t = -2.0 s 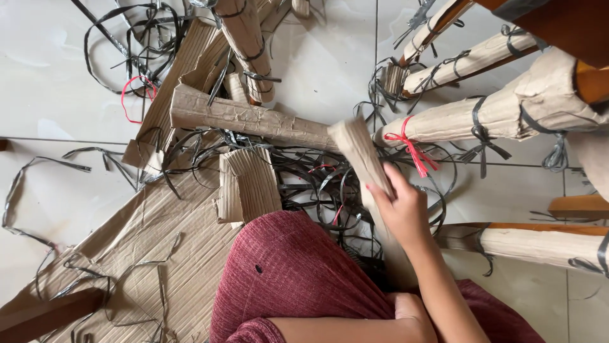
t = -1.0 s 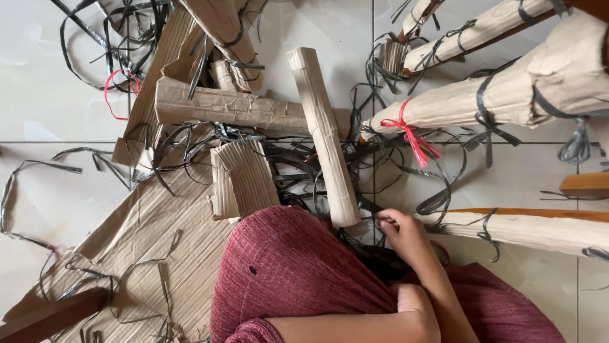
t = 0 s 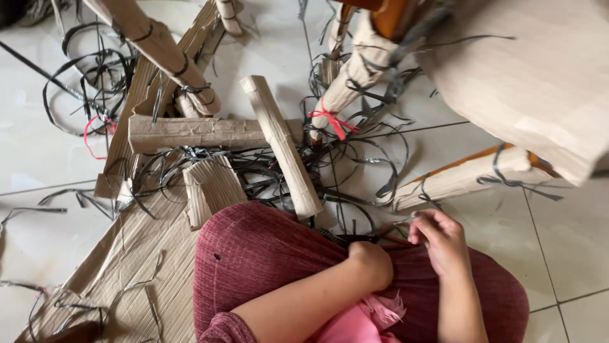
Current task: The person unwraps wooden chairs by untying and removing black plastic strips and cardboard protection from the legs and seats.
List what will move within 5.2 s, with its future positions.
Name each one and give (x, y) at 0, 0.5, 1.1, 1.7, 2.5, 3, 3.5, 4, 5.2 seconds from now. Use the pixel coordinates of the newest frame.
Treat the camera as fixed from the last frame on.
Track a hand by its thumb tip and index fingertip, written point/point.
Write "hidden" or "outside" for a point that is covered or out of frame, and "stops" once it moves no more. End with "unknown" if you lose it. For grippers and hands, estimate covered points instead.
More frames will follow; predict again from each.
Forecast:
black plastic strip: (407, 221) (424, 238) (401, 204) (405, 179) (417, 170) (470, 192) (461, 164) (467, 166) (469, 164)
left hand: (385, 272)/(378, 264) (423, 248)/(416, 225) (411, 222)/(411, 219) (404, 202)/(400, 199) (412, 193)/(407, 192) (428, 173)/(432, 182) (457, 135)/(453, 133) (471, 162)/(465, 164) (468, 158)/(469, 154)
right hand: (414, 219)/(413, 218) (464, 225)/(458, 230) (404, 192)/(430, 185) (410, 181)/(421, 179) (420, 167)/(432, 161) (484, 205)/(477, 208) (481, 158)/(481, 172) (479, 178)/(476, 183) (472, 176)/(463, 169)

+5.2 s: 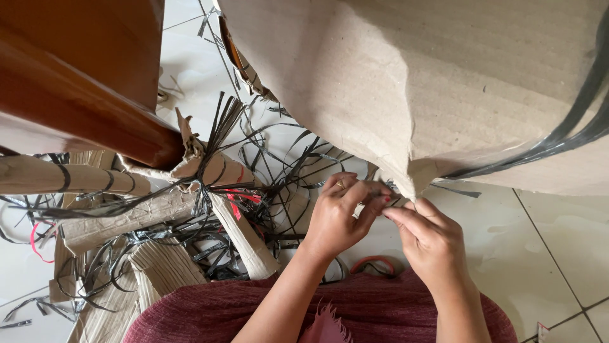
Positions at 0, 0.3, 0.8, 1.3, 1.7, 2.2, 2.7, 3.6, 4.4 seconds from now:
black plastic strip: (390, 202) (388, 202) (394, 207) (388, 204) (404, 199) (411, 200) (398, 214) (390, 207) (394, 201)
left hand: (384, 197)/(385, 193) (383, 193)/(375, 185) (389, 217)/(389, 210) (352, 204)/(347, 206) (382, 201)/(391, 202) (397, 199)/(403, 202) (404, 206)/(404, 205) (396, 199)/(401, 198) (394, 205)/(395, 199)
right hand: (401, 212)/(387, 208) (406, 223)/(389, 215) (395, 217)/(386, 206) (419, 207)/(413, 208) (433, 192)/(431, 191) (428, 201)/(427, 199) (399, 232)/(398, 232) (391, 208)/(400, 217) (396, 204)/(405, 200)

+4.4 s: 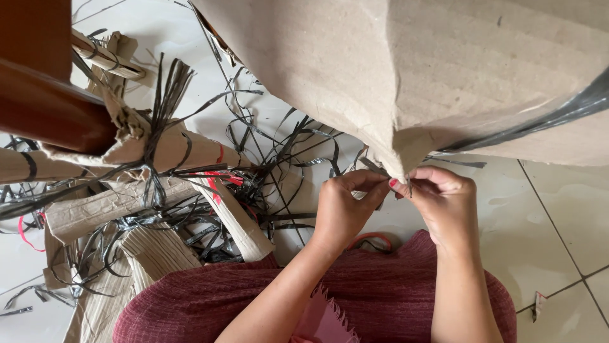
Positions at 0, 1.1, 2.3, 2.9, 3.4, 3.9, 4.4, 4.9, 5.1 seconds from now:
black plastic strip: (389, 181) (393, 190) (395, 193) (396, 193) (391, 191) (394, 187) stops
right hand: (392, 184)/(401, 180) (389, 184)/(398, 178) (393, 191)/(402, 183) (395, 190)/(398, 184) (397, 193)/(399, 185) (397, 190)/(398, 193) (400, 180)/(399, 189) (402, 181)/(397, 193) (399, 181)/(394, 194)

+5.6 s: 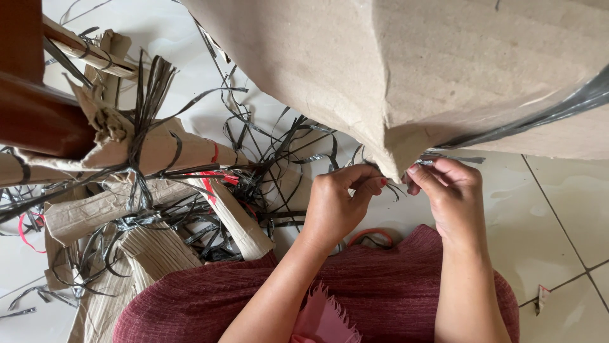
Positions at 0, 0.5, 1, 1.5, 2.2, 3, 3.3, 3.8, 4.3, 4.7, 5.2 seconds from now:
black plastic strip: (402, 177) (402, 172) (408, 164) (380, 161) stops
black plastic strip: hidden hidden hidden hidden (287, 227) (292, 175) (304, 183) (418, 192) (389, 169) (378, 177) (349, 176)
left hand: (382, 178)/(380, 181) (380, 175)/(375, 178) (369, 175)/(371, 176) (328, 212)/(330, 205) (354, 292)/(343, 269) (353, 291)/(347, 274) (340, 271)/(338, 263) (327, 228)/(325, 214) (312, 193)/(307, 170) (337, 176)/(343, 149) (338, 181)/(338, 175)
right hand: (409, 168)/(407, 173) (413, 163)/(412, 170) (426, 152)/(425, 158) (392, 218)/(395, 229) (305, 231)/(306, 232) (293, 185)/(294, 181) (308, 195)/(307, 196) (421, 204)/(427, 201) (392, 159)/(389, 150) stops

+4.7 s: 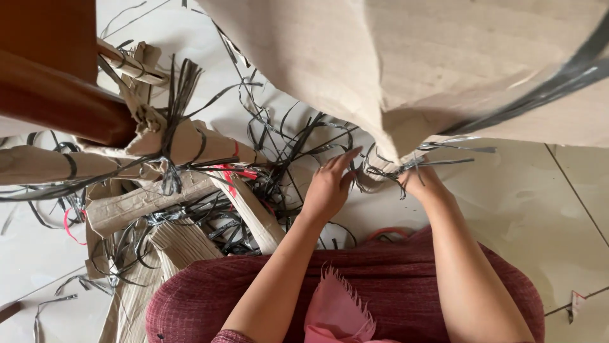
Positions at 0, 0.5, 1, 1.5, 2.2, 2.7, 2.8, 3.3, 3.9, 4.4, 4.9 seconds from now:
black plastic strip: (395, 176) (365, 176) (362, 172) (351, 169) (361, 167) (361, 179) (363, 183) (391, 203) (388, 189) (375, 182) (375, 185)
left hand: (352, 174)/(358, 149) (354, 180)/(354, 175) (362, 175)/(360, 166) (334, 170)/(339, 175) (355, 178)/(358, 159) (347, 186)/(348, 191) (356, 191)/(353, 192) (384, 202)/(385, 201) (378, 197)/(378, 196) (371, 189)/(369, 184) (368, 182)/(363, 181)
right hand: (408, 159)/(405, 151) (407, 161)/(405, 154) (398, 163)/(397, 155) (397, 167)/(398, 158) (393, 161)/(397, 150) (393, 172)/(399, 167) (393, 175)/(399, 171) (385, 213)/(382, 206) (393, 199)/(387, 186) (385, 196)/(380, 193) (382, 207)/(370, 202)

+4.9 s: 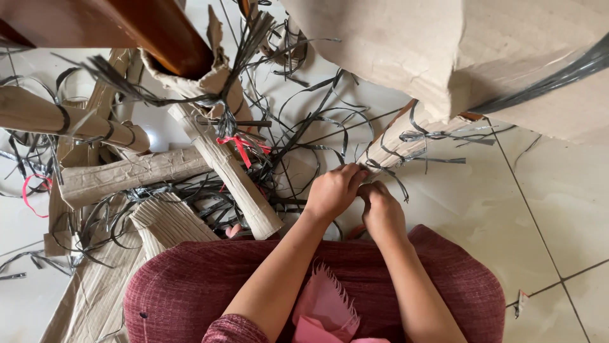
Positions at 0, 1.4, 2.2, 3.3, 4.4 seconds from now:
left hand: (362, 175)/(356, 175) (346, 166)/(354, 174) (368, 184)/(368, 182) stops
right hand: (370, 200)/(359, 196) (387, 181)/(385, 179) (389, 177)/(394, 178) (376, 192)/(376, 188) (378, 188)/(376, 189)

